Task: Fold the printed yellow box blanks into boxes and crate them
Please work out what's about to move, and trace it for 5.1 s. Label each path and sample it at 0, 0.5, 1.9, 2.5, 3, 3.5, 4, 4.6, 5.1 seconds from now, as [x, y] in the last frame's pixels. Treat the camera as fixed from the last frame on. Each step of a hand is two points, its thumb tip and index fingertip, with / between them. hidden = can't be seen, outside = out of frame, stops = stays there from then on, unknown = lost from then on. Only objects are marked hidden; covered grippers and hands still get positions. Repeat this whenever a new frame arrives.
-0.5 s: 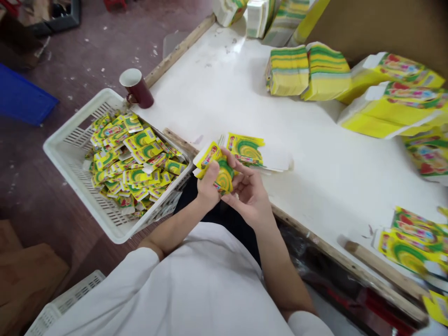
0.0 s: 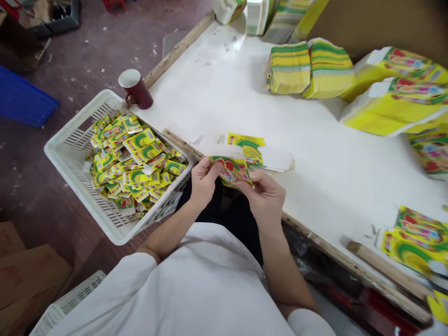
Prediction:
yellow printed box blank: [230, 169] [238, 174] [248, 169] [234, 171] [230, 173] [229, 171] hidden hidden hidden
left hand: [221, 161]/[224, 159] [238, 192]/[244, 158] [239, 179]/[222, 155] [228, 165]/[221, 157] [225, 165]/[216, 156] [225, 163]/[218, 158] [155, 143]/[129, 131] [238, 162]/[225, 145] [236, 160]/[222, 145]
right hand: [241, 180]/[244, 177] [248, 182]/[271, 152] [260, 172]/[265, 160] [244, 180]/[241, 170] [239, 187]/[233, 174] [230, 183]/[252, 152] [253, 159]/[261, 145] [254, 164]/[259, 149] [259, 163]/[270, 147]

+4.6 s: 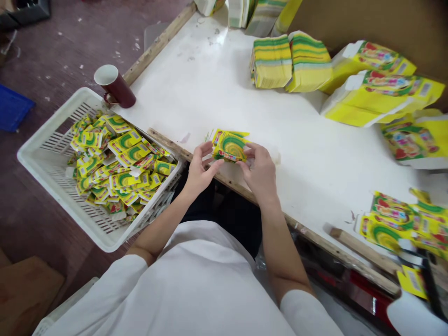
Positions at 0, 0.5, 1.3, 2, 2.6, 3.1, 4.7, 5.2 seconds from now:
yellow printed box blank: [231, 146] [236, 141] [217, 163] [231, 190] [226, 178] [219, 175] hidden hidden
yellow printed box blank: hidden hidden [232, 142] [232, 142] [232, 142] [232, 142] [195, 165] [214, 171]
left hand: [224, 161]/[212, 144] [221, 159]/[208, 144] [200, 172]/[212, 159] [232, 201]/[237, 167] [229, 188]/[207, 154] [209, 166]/[201, 158] [188, 155]/[205, 154] [201, 162]/[207, 161]
right hand: [241, 162]/[245, 146] [245, 160]/[255, 144] [220, 179]/[221, 169] [235, 176]/[231, 158] [239, 181]/[236, 162] [226, 190]/[221, 180] [204, 192]/[212, 166] [228, 179]/[226, 177]

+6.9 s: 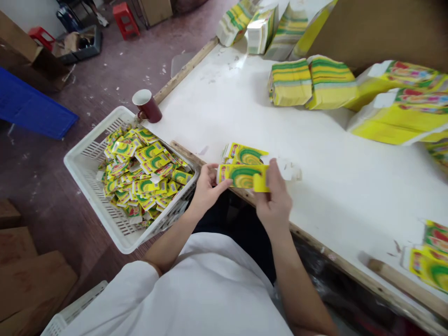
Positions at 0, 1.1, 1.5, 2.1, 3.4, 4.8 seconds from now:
yellow printed box blank: [249, 156] [250, 160] [221, 175] [233, 174] [241, 177] hidden
left hand: [233, 178]/[218, 167] [136, 154]/[113, 145] unknown
right hand: [252, 186]/[272, 163] [257, 168]/[261, 155] [227, 199]/[238, 176] [243, 186]/[245, 187] [251, 185]/[252, 165] [262, 164]/[259, 155]

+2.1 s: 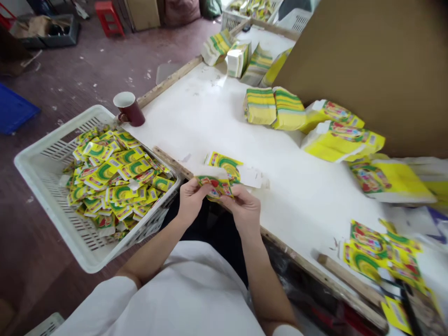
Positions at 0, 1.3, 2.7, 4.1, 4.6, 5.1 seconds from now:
yellow printed box blank: [225, 165] [225, 165] [226, 172] [221, 186] [228, 199] [225, 211]
left hand: [210, 184]/[211, 182] [217, 190]/[204, 172] [117, 160]/[96, 155] [208, 184]/[206, 173] [222, 209]/[226, 184] [219, 213]/[228, 197]
right hand: [223, 195]/[225, 196] [230, 194]/[231, 177] [239, 176]/[237, 167] [235, 193]/[230, 190] [232, 194]/[241, 172] [229, 195]/[219, 177]

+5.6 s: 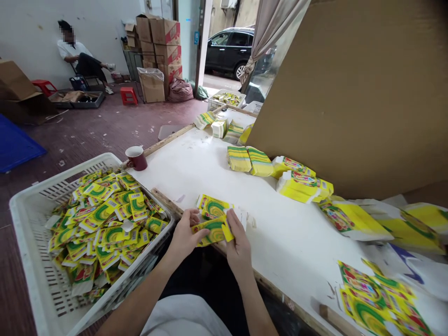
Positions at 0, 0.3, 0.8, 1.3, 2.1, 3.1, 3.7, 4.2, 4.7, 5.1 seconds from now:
yellow printed box blank: [212, 231] [206, 227] [206, 233] [149, 201] [123, 197] stops
yellow printed box blank: [216, 207] [216, 207] [216, 207] [216, 207] [214, 210] [196, 220] [211, 229] [225, 230] [219, 237] [216, 225]
left hand: [207, 229]/[197, 213] [200, 220]/[191, 209] [200, 222]/[193, 210] [146, 198]/[138, 191] [204, 222]/[208, 212] [193, 209]/[200, 211] [214, 249]/[207, 206] [218, 246]/[221, 214] [213, 255]/[223, 229] [217, 237]/[202, 214]
right hand: [225, 232]/[227, 212] [218, 237]/[211, 222] [215, 248]/[208, 235] [216, 220]/[224, 202] [222, 221]/[221, 211] [199, 241]/[206, 228] [225, 233]/[215, 229] [235, 228]/[231, 209] [217, 238]/[215, 215] [223, 235]/[224, 218]

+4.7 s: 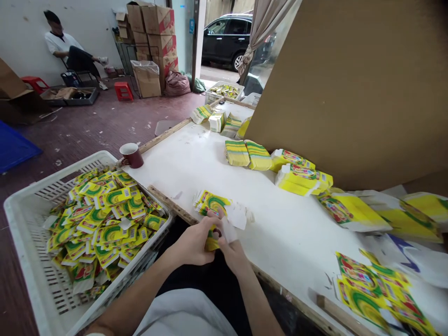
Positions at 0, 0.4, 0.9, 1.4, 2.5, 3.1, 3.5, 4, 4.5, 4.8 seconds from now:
yellow printed box blank: [216, 234] [212, 223] [210, 218] [209, 217] hidden hidden hidden hidden hidden hidden
yellow printed box blank: [216, 203] [216, 203] [216, 203] [216, 203] [197, 215] [203, 213] [215, 209] [218, 234] [218, 236] [207, 235]
left hand: [210, 251]/[220, 225] [214, 234]/[199, 211] [204, 215]/[197, 211] [210, 221]/[208, 222] [199, 207]/[202, 205] [194, 213]/[202, 208] [199, 215]/[191, 195] [219, 253]/[219, 219] [215, 248]/[222, 224] [214, 247]/[215, 212]
right hand: [214, 235]/[212, 212] [221, 231]/[221, 215] [218, 231]/[215, 220] [215, 228]/[224, 214] [203, 235]/[210, 221] [204, 228]/[206, 216] [224, 223]/[216, 216] [221, 225]/[218, 206] [222, 222]/[207, 218] [207, 240]/[203, 219]

